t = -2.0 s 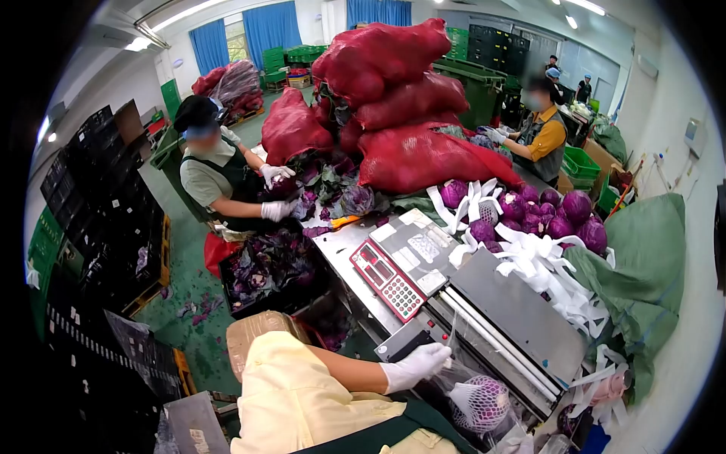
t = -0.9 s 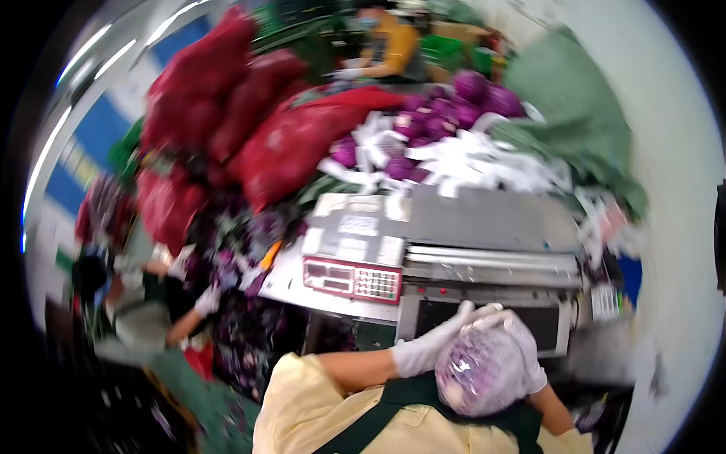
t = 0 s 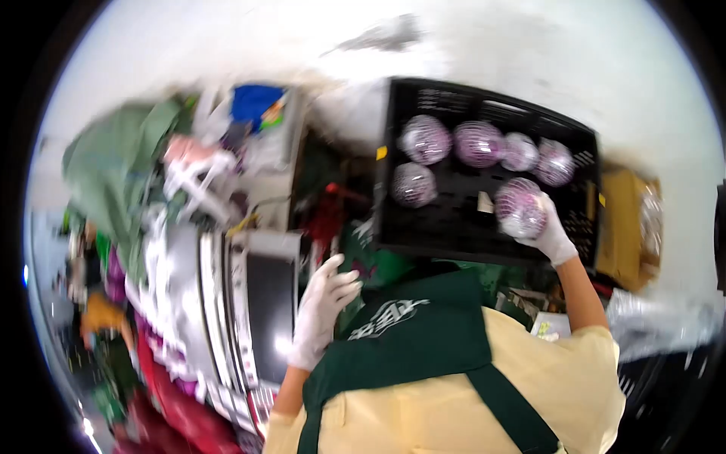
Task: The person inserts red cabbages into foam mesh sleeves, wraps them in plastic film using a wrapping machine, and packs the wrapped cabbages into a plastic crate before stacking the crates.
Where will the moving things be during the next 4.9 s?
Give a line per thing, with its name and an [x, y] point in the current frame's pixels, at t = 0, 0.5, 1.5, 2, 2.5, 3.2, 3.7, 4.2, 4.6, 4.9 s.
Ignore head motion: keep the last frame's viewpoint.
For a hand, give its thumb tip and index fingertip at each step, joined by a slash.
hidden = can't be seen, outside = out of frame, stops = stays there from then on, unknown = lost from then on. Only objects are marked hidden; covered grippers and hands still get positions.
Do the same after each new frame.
red cabbage in foam net: [520, 208] [442, 186] hidden hidden hidden hidden hidden hidden hidden hidden
red cabbage in foam net: [163, 384] [163, 384] [163, 384] [163, 368] [174, 375] [149, 400] [163, 347] [181, 318] stops
left hand: [321, 275]/[337, 260] [310, 318]/[324, 304] [171, 367]/[170, 365] [172, 345]/[162, 354] [181, 358]/[178, 374] [164, 407]/[162, 392] [151, 342]/[167, 332] [172, 327]/[178, 315] [160, 340]/[166, 324] [170, 337]/[171, 326]
right hand: [545, 195]/[520, 192] [457, 170]/[468, 165] [194, 294]/[190, 290] [182, 292]/[181, 291] [151, 352]/[154, 351] [135, 383]/[135, 380] [159, 339]/[149, 331] [161, 309]/[164, 314] [159, 300]/[165, 300] [161, 302]/[166, 304]

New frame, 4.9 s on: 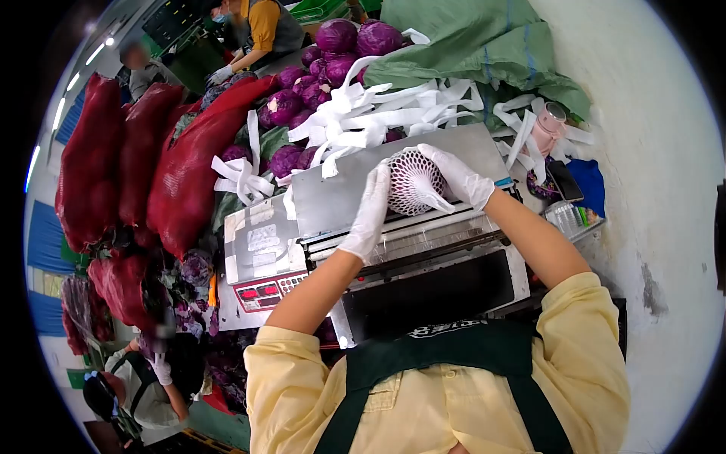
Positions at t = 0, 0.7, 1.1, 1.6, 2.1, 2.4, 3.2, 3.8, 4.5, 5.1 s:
red cabbage in foam net: [413, 183] [400, 173] [400, 173] [439, 274] [449, 303] [460, 320] [421, 390] [571, 394] [567, 377] hidden
clear plastic film: hidden [410, 222] [395, 149] [425, 266] [442, 303] [455, 322] [438, 401] [574, 396] hidden hidden
left hand: [382, 174]/[385, 164] [351, 251]/[354, 244] [398, 213]/[375, 142] [418, 248]/[444, 270] [392, 328]/[395, 329] [377, 337]/[387, 347] [462, 367]/[462, 361] [537, 350]/[539, 347] [292, 232]/[290, 223] [294, 151]/[281, 152]
right hand: [427, 149]/[416, 152] [490, 208]/[493, 209] [441, 142]/[423, 127] [474, 291]/[453, 283] [503, 304]/[495, 307] [525, 290]/[520, 313] [433, 372]/[422, 364] [597, 399]/[592, 391] [602, 311]/[606, 301] [462, 167]/[453, 156]

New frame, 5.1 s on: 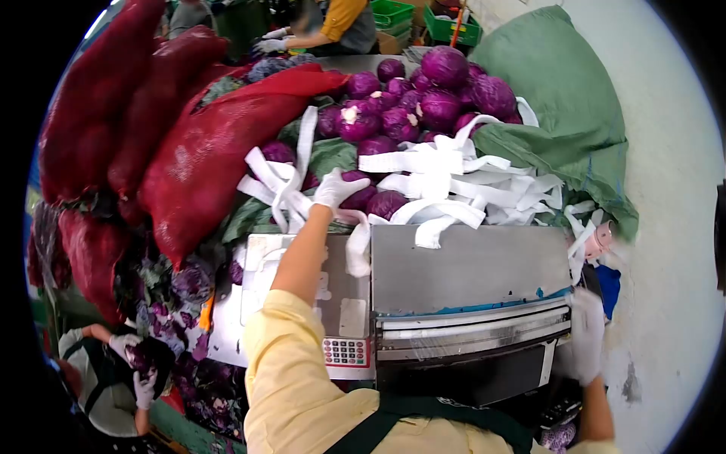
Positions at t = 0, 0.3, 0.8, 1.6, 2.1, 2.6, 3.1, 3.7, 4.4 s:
red cabbage: [356, 191] [336, 189] [290, 259] [301, 295] [301, 295] [301, 295] [325, 344] [485, 435] [500, 264]
white foam mesh sleeve: hidden hidden [541, 157] [509, 402] [441, 429] [299, 290] [325, 342] [486, 436] [495, 268]
left hand: [361, 186]/[336, 175] [342, 180]/[324, 175] [306, 279]/[263, 251] [480, 378]/[470, 353] [409, 403]/[412, 400] [247, 300]/[243, 300] [286, 342]/[311, 319] [445, 436]/[467, 416] [498, 248]/[495, 245]
right hand: [571, 294]/[569, 282] [482, 136]/[465, 112] [565, 164]/[558, 144] [480, 384]/[471, 378] [448, 382]/[442, 381] [309, 253]/[322, 252] [332, 310]/[322, 310] [512, 396]/[485, 397] [520, 235]/[512, 224]

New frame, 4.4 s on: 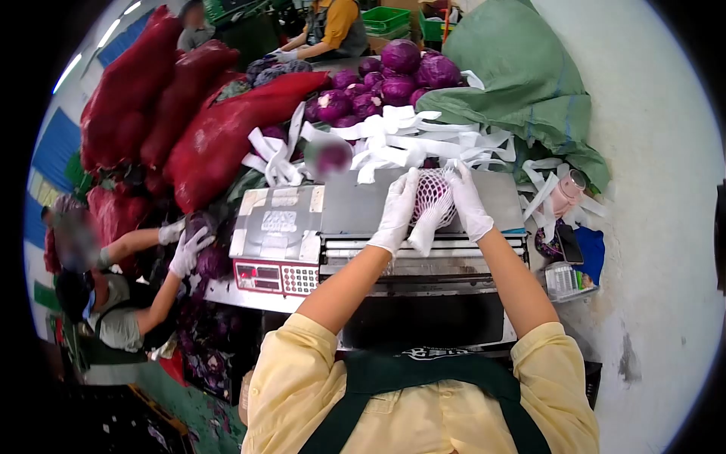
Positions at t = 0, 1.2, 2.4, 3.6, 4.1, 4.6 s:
red cabbage: [432, 199] [436, 212] [443, 323] [405, 413] [457, 427] outside
white foam mesh sleeve: [430, 204] [435, 215] [443, 323] [405, 413] [457, 427] outside
clear plastic film: hidden [436, 257] [439, 318] [405, 413] [460, 429] outside
left hand: [410, 172]/[419, 177] [347, 254]/[358, 260] [389, 341]/[387, 342] [441, 382]/[440, 383] [451, 360]/[453, 352] [479, 379]/[477, 376]
right hand: [448, 171]/[443, 165] [519, 238]/[519, 242] [485, 342]/[478, 334] [404, 364]/[395, 358] [481, 408]/[473, 397] outside

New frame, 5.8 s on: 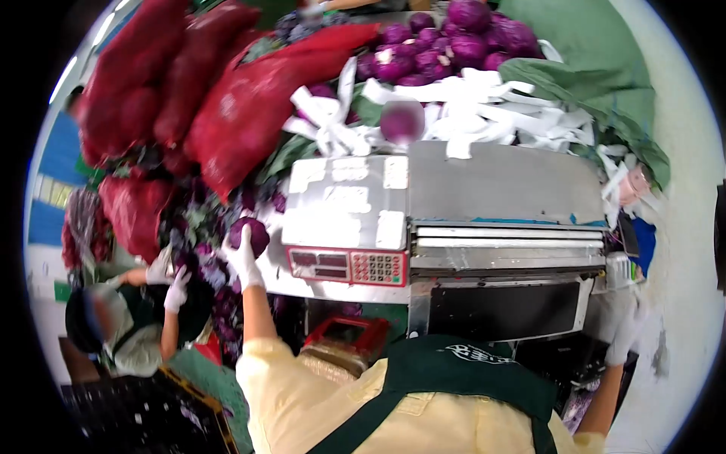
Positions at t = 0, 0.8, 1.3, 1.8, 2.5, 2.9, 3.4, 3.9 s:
red cabbage: [248, 236] [334, 203] [334, 203] [334, 203] [350, 195] [390, 284] [525, 354] [557, 213]
white foam mesh sleeve: hidden [370, 203] [478, 348] [489, 286] [345, 182] [399, 287] [515, 348] [547, 214]
left hand: [246, 230]/[226, 231] [446, 250]/[405, 204] [474, 285]/[470, 280] [438, 294]/[442, 286] [323, 215]/[336, 209] [329, 267]/[363, 254] [476, 332]/[486, 298] [547, 186]/[547, 178]
right hand: [627, 280]/[629, 270] [448, 218]/[451, 213] [479, 298]/[452, 278] [455, 232]/[454, 238] [338, 163]/[339, 170] [395, 262]/[393, 269] [536, 305]/[508, 316] [573, 176]/[554, 164]

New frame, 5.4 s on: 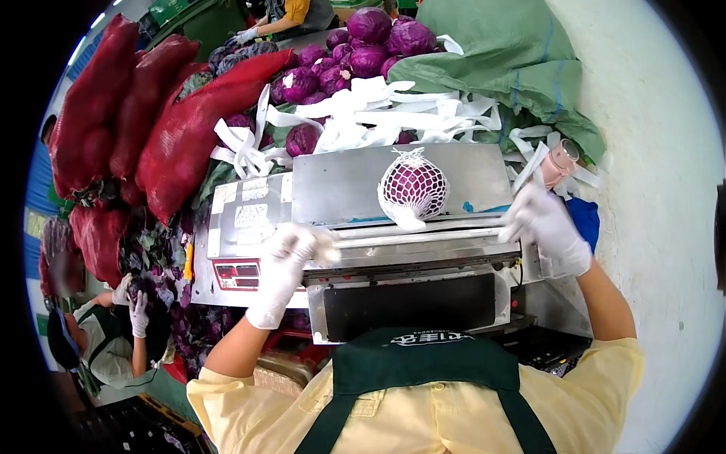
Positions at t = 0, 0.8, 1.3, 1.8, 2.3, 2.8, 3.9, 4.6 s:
red cabbage: [413, 188] [435, 316] [427, 316] [427, 342] [406, 385] [373, 406] hidden hidden
red cabbage: [302, 141] [302, 141] [302, 141] [302, 141] [302, 141] [302, 141] [302, 141] [276, 129]
white foam mesh sleeve: [413, 192] [434, 316] [429, 318] [429, 343] [408, 389] [382, 414] hidden hidden
clear plastic film: [415, 241] [421, 304] [426, 315] [429, 343] [408, 390] [389, 421] hidden hidden
left hand: [315, 235]/[321, 238] [412, 280]/[433, 304] [363, 321]/[371, 333] [412, 350]/[416, 347] [410, 337]/[410, 334] [447, 372]/[450, 367] [278, 169]/[273, 164] [280, 125]/[263, 107]
right hand: [511, 208]/[512, 211] [463, 312]/[440, 305] [489, 308]/[475, 318] [440, 339]/[435, 335] [399, 358]/[386, 353] [447, 403]/[424, 383] [565, 353]/[565, 347] [527, 283]/[525, 276]

